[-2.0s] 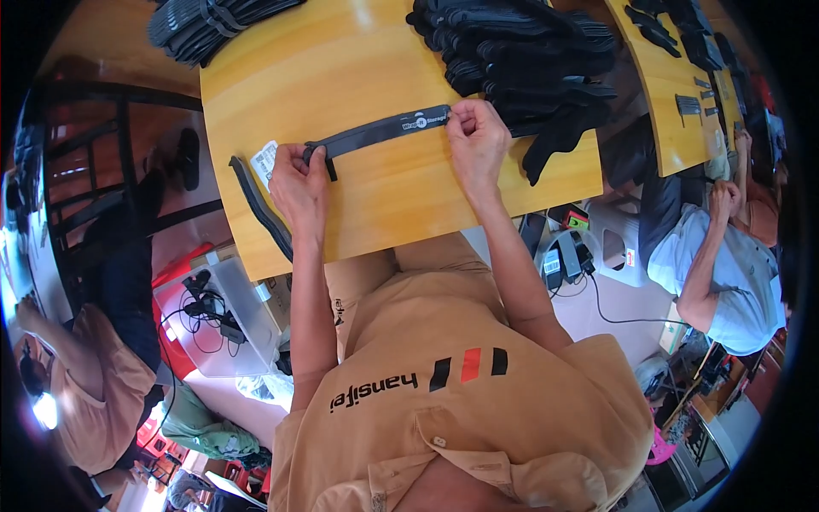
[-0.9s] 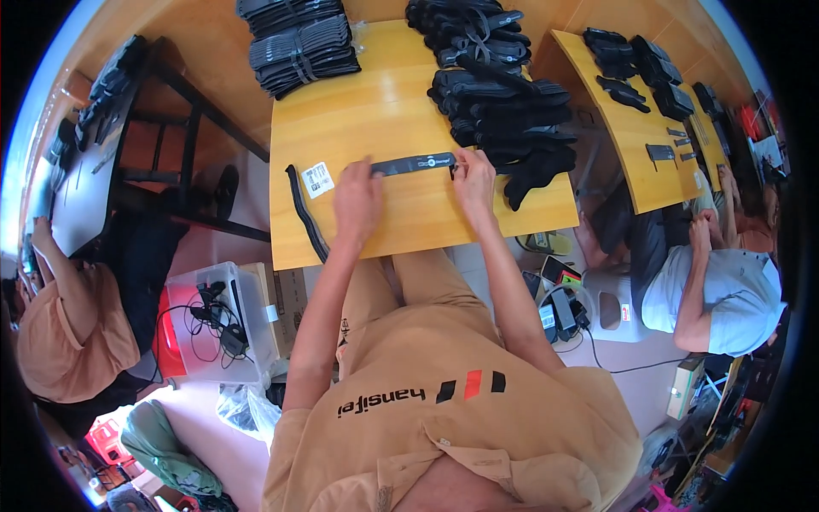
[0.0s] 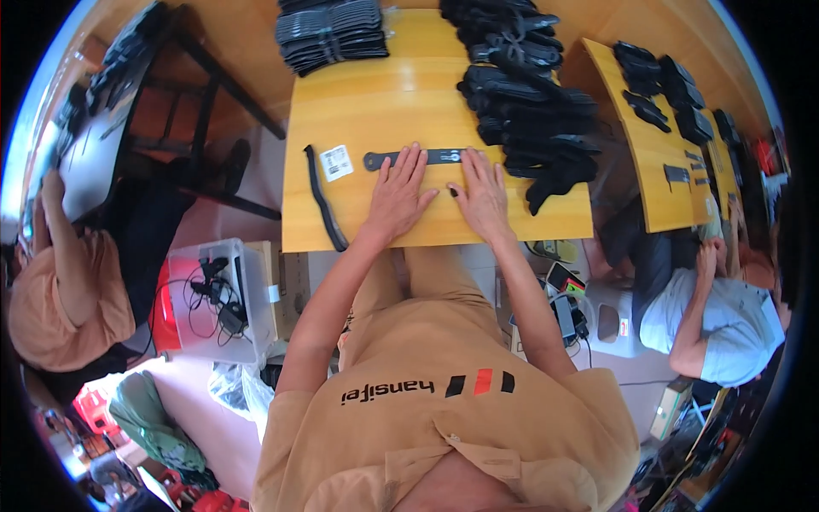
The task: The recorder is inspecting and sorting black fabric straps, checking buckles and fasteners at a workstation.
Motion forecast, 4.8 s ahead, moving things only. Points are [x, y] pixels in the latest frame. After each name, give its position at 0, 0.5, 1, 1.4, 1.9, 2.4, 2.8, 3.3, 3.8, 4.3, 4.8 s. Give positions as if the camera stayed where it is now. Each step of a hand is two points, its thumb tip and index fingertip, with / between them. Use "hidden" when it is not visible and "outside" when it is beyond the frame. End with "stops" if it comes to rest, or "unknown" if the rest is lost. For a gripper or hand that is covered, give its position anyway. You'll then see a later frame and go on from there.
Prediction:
stack of black fabric straps: [320, 198] [316, 187] [329, 203] [360, 207] [345, 196] [346, 193] [347, 192] [343, 188] [354, 187] stops
left hand: [434, 190]/[422, 151] [356, 178]/[321, 162] [338, 210]/[332, 206] [364, 215]/[368, 210] [380, 235]/[363, 213] [394, 241]/[374, 217] [398, 242]/[375, 217] [394, 237]/[368, 213] [395, 240]/[383, 211] [394, 234]/[383, 212] [386, 240]/[385, 230]
right hand: [454, 183]/[467, 151] [470, 178]/[479, 153] [411, 245]/[403, 222] [390, 267]/[379, 245] [411, 257]/[402, 245] [417, 250]/[410, 244] [417, 247]/[412, 241] [417, 250]/[412, 243] [421, 245]/[414, 236] [416, 251]/[414, 248] [409, 258]/[414, 251]

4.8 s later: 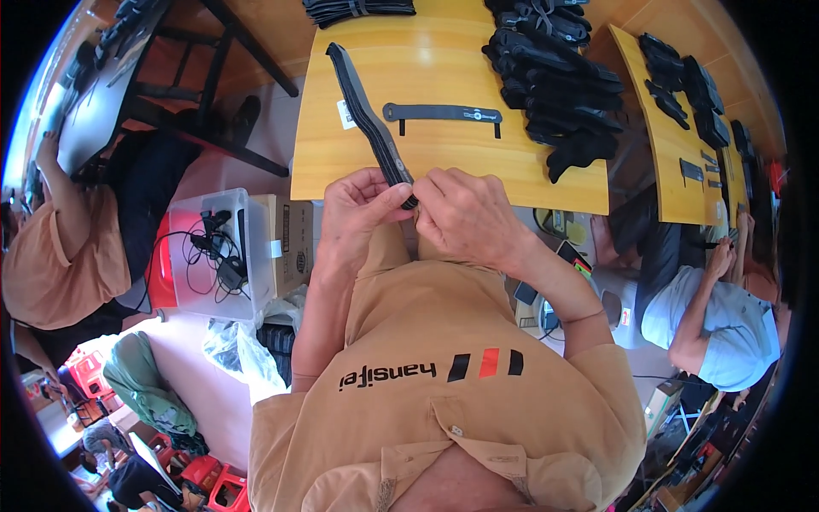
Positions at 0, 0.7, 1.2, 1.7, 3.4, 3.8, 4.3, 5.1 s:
stack of black fabric straps: [371, 127] [385, 172] [380, 155] [377, 158] [418, 192] [224, 244] [314, 154] [330, 143]
black strap with white logo: hidden hidden hidden hidden [428, 207] [528, 163] [506, 210] [457, 201]
left hand: [405, 185]/[403, 176] [390, 224]/[374, 245] [392, 213]/[391, 231] [395, 209]/[389, 226] [353, 223]/[340, 265] [170, 272]/[173, 302] [304, 196]/[327, 209] [462, 217]/[463, 216]
right hand: [427, 207]/[433, 200] [404, 234]/[414, 236] [407, 228]/[419, 230] [408, 217]/[420, 217] [466, 179]/[463, 206] [617, 137]/[607, 166] [553, 213]/[558, 219] [496, 198]/[488, 185]

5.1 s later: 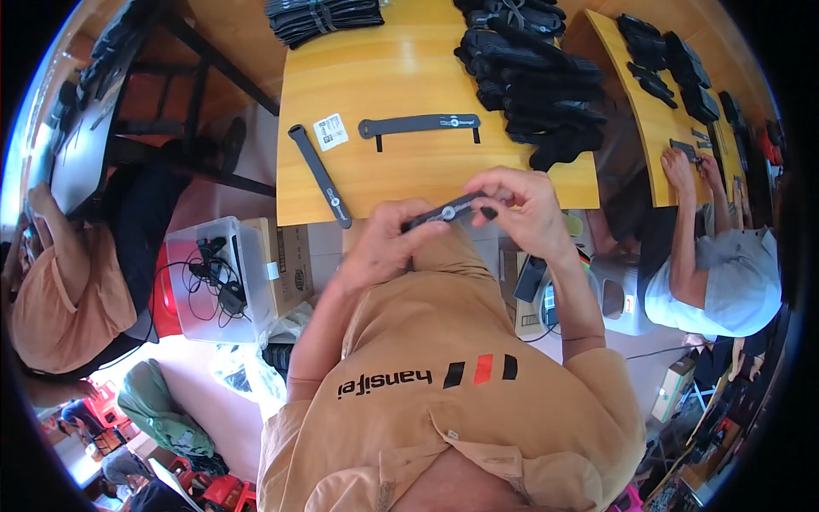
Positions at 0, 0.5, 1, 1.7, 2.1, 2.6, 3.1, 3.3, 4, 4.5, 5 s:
black strap with white logo: [438, 215] [419, 169] [419, 140] stops
left hand: [444, 232]/[446, 229] [370, 172]/[371, 180] [368, 145]/[370, 147] [368, 141]/[366, 142] [367, 140]/[364, 141] stops
right hand: [477, 209]/[467, 197] [484, 165]/[480, 158] [482, 141]/[480, 135] [486, 139]/[487, 130] stops

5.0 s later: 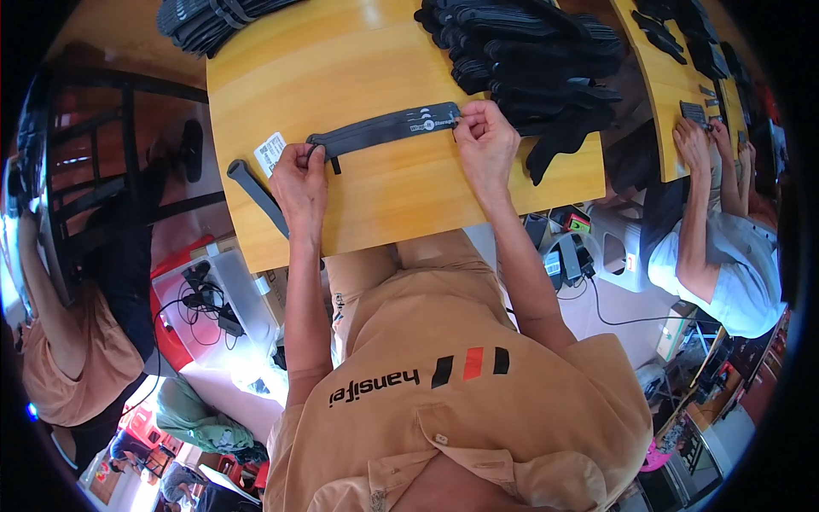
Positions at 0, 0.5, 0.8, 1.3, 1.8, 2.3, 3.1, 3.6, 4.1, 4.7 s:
stack of black fabric straps: [262, 201] [262, 201] [262, 201] [262, 201] [262, 201] [262, 201] [287, 243] [289, 237] [282, 233] [281, 237]
left hand: [319, 148]/[313, 154] [320, 146]/[305, 150] [316, 143]/[301, 147] [377, 162]/[348, 124] [387, 167]/[350, 122] [237, 237]/[237, 222] [315, 262]/[331, 255] [337, 270]/[344, 261] [348, 270]/[350, 258] [339, 270]/[348, 260]
right hand: [464, 120]/[466, 112] [462, 118]/[465, 109] [463, 116]/[465, 110] [418, 150]/[419, 113] [419, 150]/[427, 106] [381, 210]/[377, 179] [353, 272]/[339, 256] [381, 280]/[370, 279] [383, 275]/[376, 271] [380, 274]/[369, 270]

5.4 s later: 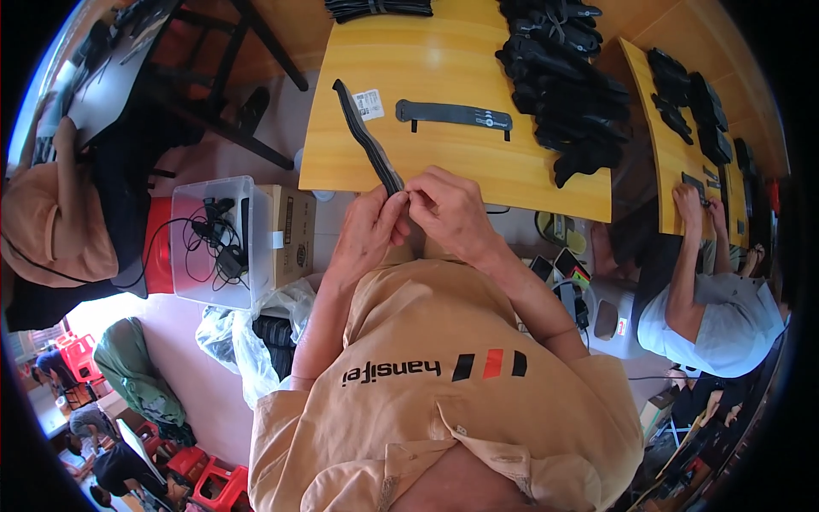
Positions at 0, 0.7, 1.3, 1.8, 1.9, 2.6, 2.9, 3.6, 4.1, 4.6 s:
stack of black fabric straps: [371, 146] [396, 179] [409, 190] [412, 181] [415, 189] [285, 201] [342, 145] [346, 128] stops
black strap with white logo: hidden [411, 253] [424, 211] [403, 232] [409, 237] [599, 154] [528, 172] [470, 200] [451, 159] [449, 133]
left hand: [403, 192]/[406, 211] [391, 231]/[387, 261] [392, 208]/[401, 243] [396, 210]/[398, 244] [397, 220]/[396, 255] [243, 239]/[254, 266] [327, 172]/[353, 197] [470, 213]/[467, 205] [404, 157]/[401, 160] [401, 129]/[399, 131]
right hand: [416, 193]/[413, 188] [406, 246]/[418, 238] [425, 206]/[430, 222] [405, 219]/[419, 220] [410, 222]/[421, 226] [635, 122]/[630, 139] [579, 168]/[571, 168] [501, 201]/[491, 186] [513, 167]/[509, 160] [509, 145]/[507, 138]

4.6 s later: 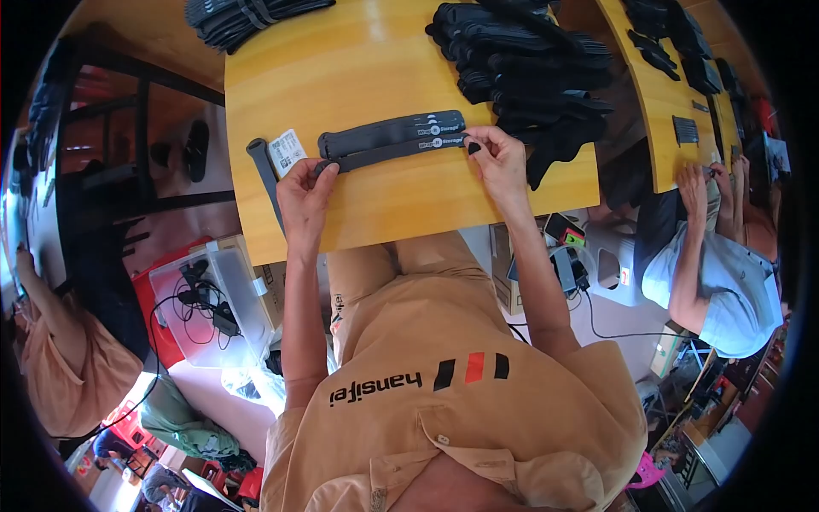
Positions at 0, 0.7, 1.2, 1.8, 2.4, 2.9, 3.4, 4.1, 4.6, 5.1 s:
left hand: [333, 166]/[333, 167] [333, 159]/[329, 160] [335, 157]/[329, 160] [333, 156]/[327, 160] [333, 156]/[326, 159] [333, 155]/[326, 160] [332, 155]/[324, 161] [332, 152]/[320, 161] [328, 148]/[306, 147] [436, 181]/[407, 124]
right hand: [466, 142]/[462, 133] [472, 139]/[470, 126] [470, 136]/[474, 127] [469, 135]/[473, 127] [470, 135]/[473, 126] [469, 133]/[474, 126] [469, 134]/[471, 127] [467, 133]/[470, 127] [468, 131]/[469, 125] [431, 163]/[433, 125]

